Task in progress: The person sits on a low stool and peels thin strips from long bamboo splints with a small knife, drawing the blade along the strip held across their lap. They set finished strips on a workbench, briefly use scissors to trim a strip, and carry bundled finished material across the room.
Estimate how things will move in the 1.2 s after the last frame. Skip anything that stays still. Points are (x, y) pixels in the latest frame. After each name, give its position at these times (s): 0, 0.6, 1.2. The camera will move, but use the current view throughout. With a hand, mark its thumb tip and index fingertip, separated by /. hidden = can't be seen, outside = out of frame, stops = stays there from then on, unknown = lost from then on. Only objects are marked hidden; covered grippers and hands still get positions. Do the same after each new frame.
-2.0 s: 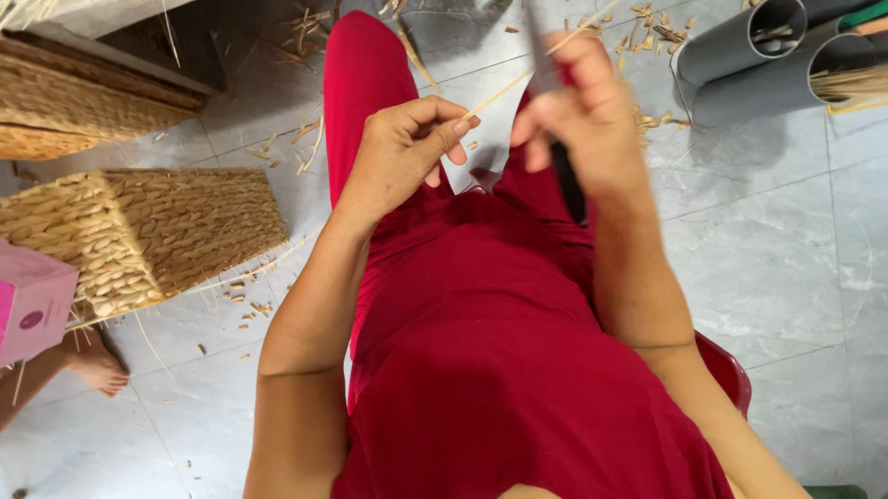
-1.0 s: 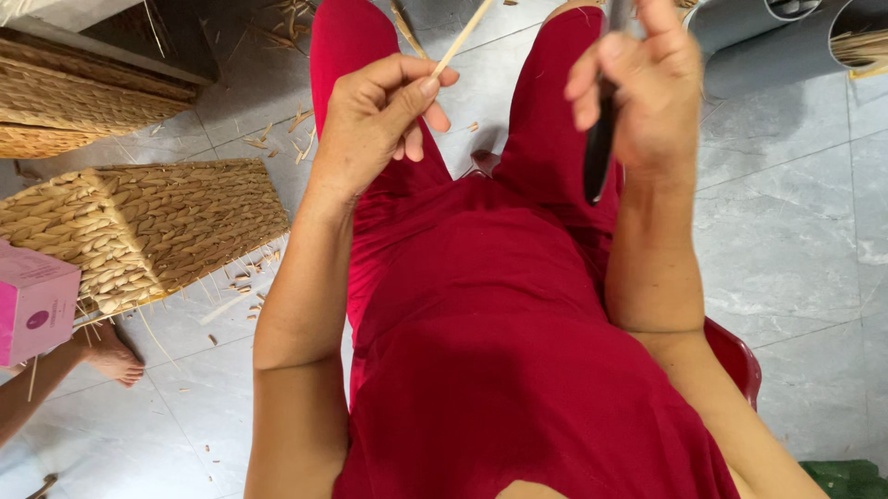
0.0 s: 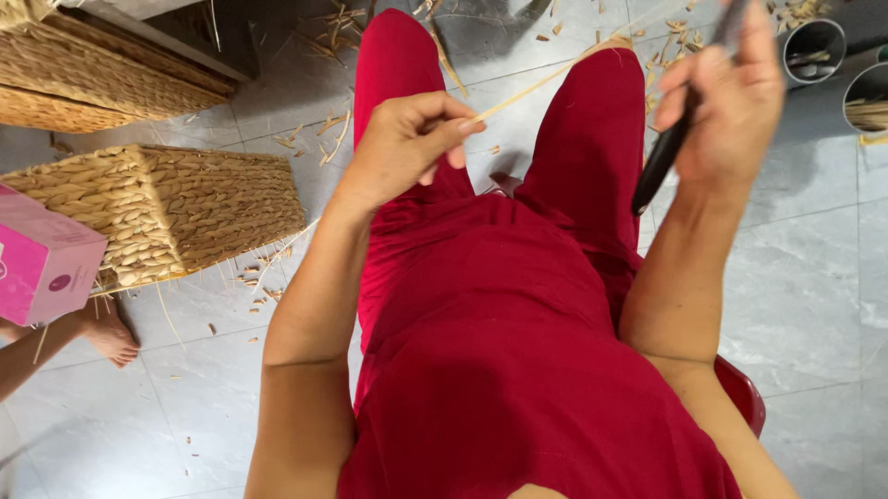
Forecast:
black-handled knife: (690, 105) (540, 132) (557, 132)
thin bamboo strip: (475, 119) (501, 109) (508, 108)
left hand: (469, 120)/(480, 124) (498, 109)/(504, 110) (499, 111)/(508, 110)
right hand: (690, 49)/outside (536, 121)/(534, 81) (558, 126)/(557, 67)

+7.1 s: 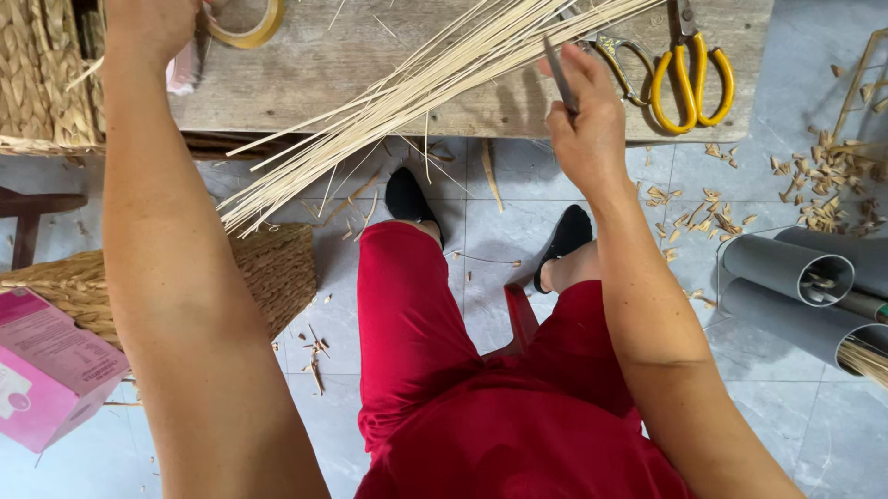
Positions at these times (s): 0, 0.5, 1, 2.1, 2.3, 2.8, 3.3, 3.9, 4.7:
black-handled knife: (569, 100) (558, 138) (557, 140) (587, 135) (587, 132) (635, 159) (669, 291) (688, 224) (813, 300)
thin bamboo strip: hidden hidden hidden hidden hidden (545, 102) (571, 198) (530, 210) (649, 270)
right hand: (560, 110)/(546, 63) (527, 128)/(521, 104) (531, 114)/(524, 100) (581, 94)/(562, 93) (585, 90)/(564, 92) (678, 116)/(633, 100) (691, 265)/(674, 227) (735, 171)/(723, 173) (820, 261)/(826, 253)

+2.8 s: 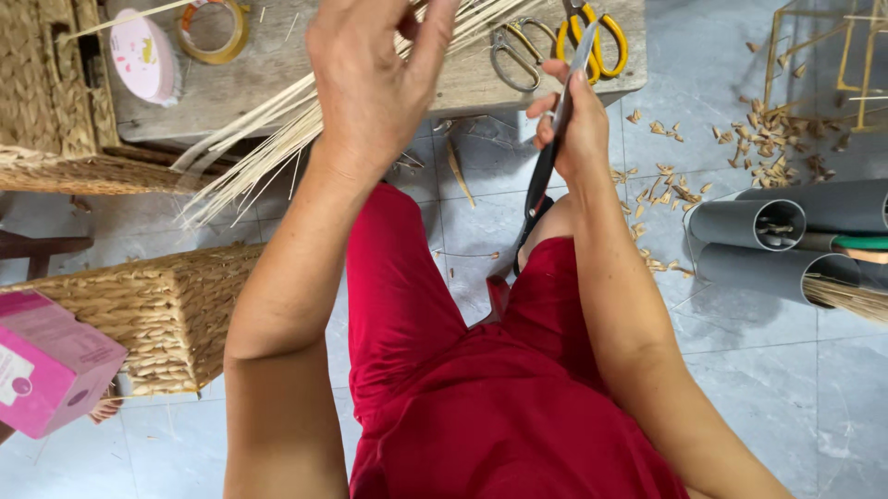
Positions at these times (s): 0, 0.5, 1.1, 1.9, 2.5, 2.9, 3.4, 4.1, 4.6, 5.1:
black-handled knife: (561, 118) (595, 209) (595, 144) (704, 183) (559, 297) (651, 326) (608, 346) (609, 334) (512, 351) (599, 328)
thin bamboo strip: (413, 11) (449, 85) (455, 145) (569, 188) (522, 258) (457, 323) (460, 343) (463, 336) (472, 322) (463, 330)
left hand: outside (499, 70)/(481, 75) (445, 132)/(443, 141) (480, 96)/(486, 79) (506, 269)/(528, 256) (443, 319)/(458, 314) (451, 342)/(464, 337) (405, 356)/(415, 345) (456, 333)/(467, 320) (395, 358)/(407, 344)
right hand: (585, 73)/(548, 69) (603, 177)/(586, 151) (614, 86)/(610, 93) (698, 146)/(703, 140) (561, 271)/(550, 212) (663, 279)/(649, 243) (606, 309)/(600, 268) (613, 299)/(596, 273) (503, 331)/(482, 304) (601, 291)/(588, 265)

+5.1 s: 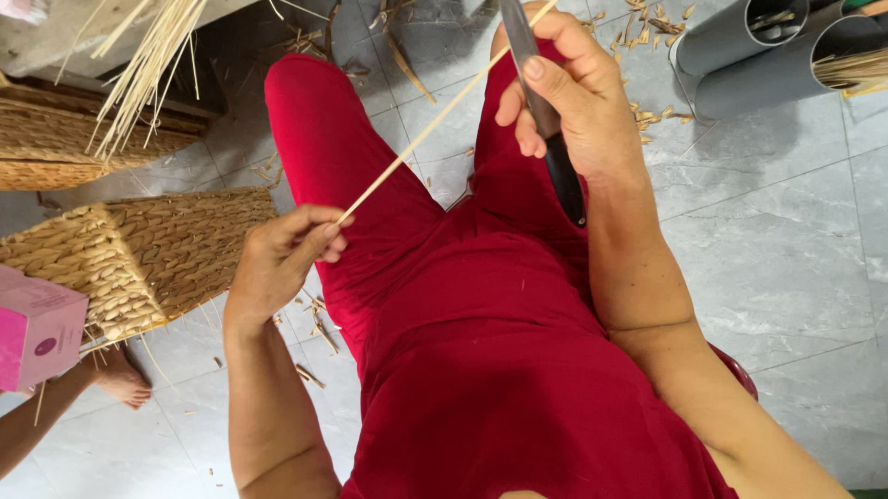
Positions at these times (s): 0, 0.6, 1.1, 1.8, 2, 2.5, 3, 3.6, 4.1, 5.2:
black-handled knife: (544, 111) (587, 98) (489, 152) (471, 157) (528, 119) (514, 124) (610, 90) (691, 80) (511, 131) (672, 90)
thin bamboo strip: (395, 164) (422, 150) (410, 153) (412, 147) (416, 149) (418, 152) (404, 163) (334, 168) (426, 136) (408, 96)
left hand: (340, 225)/(350, 209) (412, 163)/(411, 159) (403, 169)/(403, 157) (404, 164)/(411, 148) (401, 166)/(412, 158) (405, 175)/(411, 155) (364, 197)/(375, 195) (322, 190)/(335, 183) (411, 133)/(420, 139) (219, 141)/(218, 146)
right hand: (530, 55)/(511, 32) (587, 30)/(570, 16) (475, 114)/(452, 84) (454, 123)/(431, 103) (513, 73)/(494, 55) (503, 84)/(480, 61) (617, 10)/outside outside (494, 91)/(463, 67) outside/(687, 7)

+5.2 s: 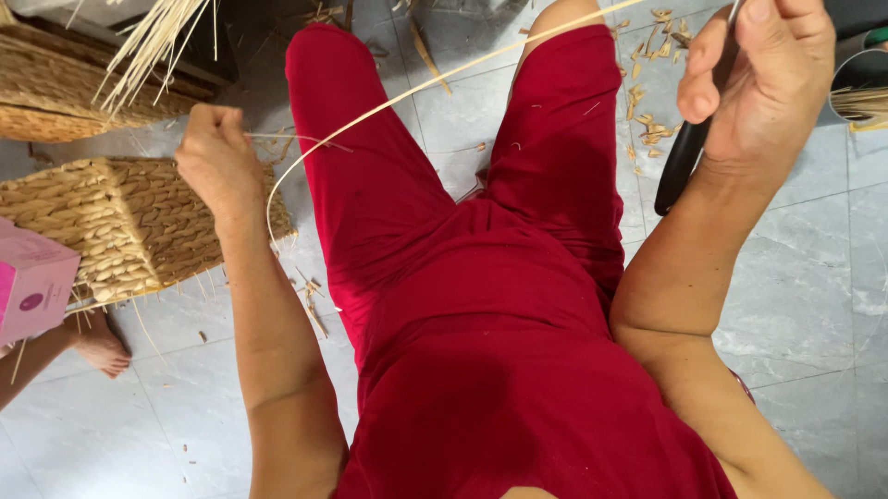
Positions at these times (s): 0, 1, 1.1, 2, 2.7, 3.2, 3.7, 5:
black-handled knife: (706, 100) (621, 52) (659, 37) (624, 65) (609, 70) (725, 55) (604, 80) (514, 124)
thin bamboo strip: (437, 79) (442, 99) (434, 101) (421, 128) (416, 126) (413, 141) (420, 142) (426, 121)
left hand: (233, 108)/(230, 112) (388, 140)/(404, 153) (365, 153)/(380, 164) (403, 145)/(421, 144) (405, 134)/(420, 135) (401, 147)/(414, 151) (412, 148)/(427, 145) (415, 132)/(424, 129)
right hand: outside/(732, 17) outside outside outside outside outside outside (497, 85)/(479, 60)

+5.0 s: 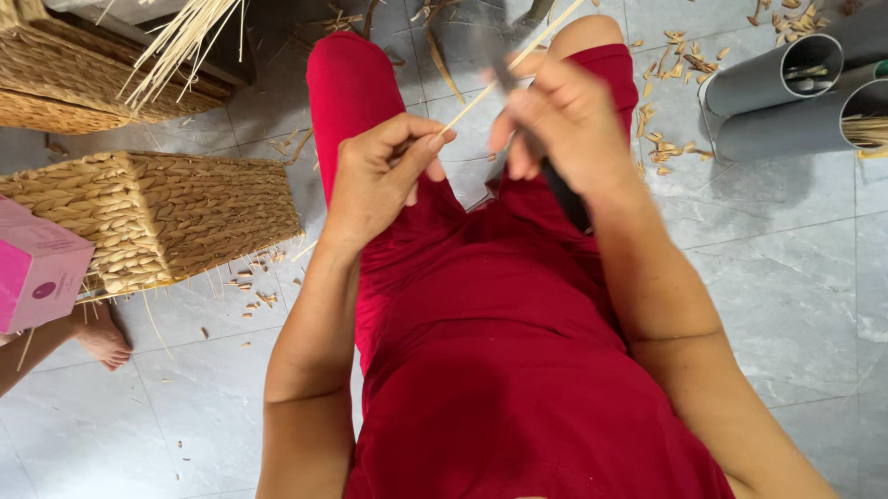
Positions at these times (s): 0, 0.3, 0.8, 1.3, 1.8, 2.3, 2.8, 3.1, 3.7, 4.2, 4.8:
black-handled knife: (533, 136) (599, 111) (510, 144) (567, 127) (495, 153) (550, 127) (574, 103) (527, 136) (532, 145) (560, 119) (525, 142)
thin bamboo strip: (447, 129) (448, 131) (454, 129) (459, 125) (476, 96) (485, 92) (566, 26) (541, 44) (514, 81) (521, 104) (503, 79)
left hand: (435, 139)/(444, 137) (440, 140)/(449, 137) (445, 143)/(451, 142) (451, 137)/(457, 136) (444, 131)/(445, 138) (425, 154)/(428, 156) (420, 131)/(416, 113) (480, 115)/(479, 112) (456, 157)/(453, 159) (470, 173)/(466, 175) (441, 166)/(438, 170)
right hand: (519, 97)/(502, 72) (589, 47)/(578, 32) (501, 115)/(484, 85) (549, 80)/(532, 39) (479, 126)/(459, 106) (533, 82)/(519, 47) (565, 52)/(541, 36) (514, 100)/(491, 84) (513, 108)/(491, 105) (539, 74)/(517, 82) (519, 105)/(492, 94)

